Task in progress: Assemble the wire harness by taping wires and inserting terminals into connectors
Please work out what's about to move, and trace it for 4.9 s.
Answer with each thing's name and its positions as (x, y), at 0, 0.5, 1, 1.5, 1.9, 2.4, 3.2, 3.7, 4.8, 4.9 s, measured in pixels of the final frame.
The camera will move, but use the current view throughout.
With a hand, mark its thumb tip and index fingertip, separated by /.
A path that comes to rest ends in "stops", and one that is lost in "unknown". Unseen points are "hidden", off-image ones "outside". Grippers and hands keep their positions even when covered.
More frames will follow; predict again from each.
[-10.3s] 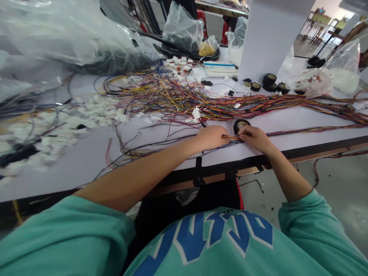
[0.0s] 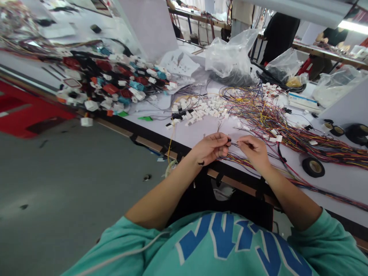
slim bundle of multicolored wires: (299, 184) (299, 184) (299, 184) (299, 184) (299, 184) (299, 184) (299, 184) (299, 184) (283, 180) (285, 181)
thin dark wire: (237, 143) (235, 145) (235, 146) (235, 146) (235, 143) (278, 142) (271, 144) (274, 141) hidden hidden
left hand: (230, 140)/(228, 140) (234, 146)/(227, 144) (236, 147)/(229, 147) (235, 148)/(229, 147) (233, 144)/(226, 143) (236, 128)/(236, 126) (223, 143)/(220, 145) (226, 129)/(227, 124) (250, 161)/(246, 162) (253, 159)/(250, 161)
right hand: (238, 143)/(235, 145) (237, 147)/(233, 151) (236, 147)/(236, 153) (237, 148)/(236, 152) (236, 145)/(234, 148) (282, 141)/(277, 144) (271, 146)/(271, 152) (273, 140)/(269, 142) (276, 168)/(273, 170) (278, 168)/(275, 170)

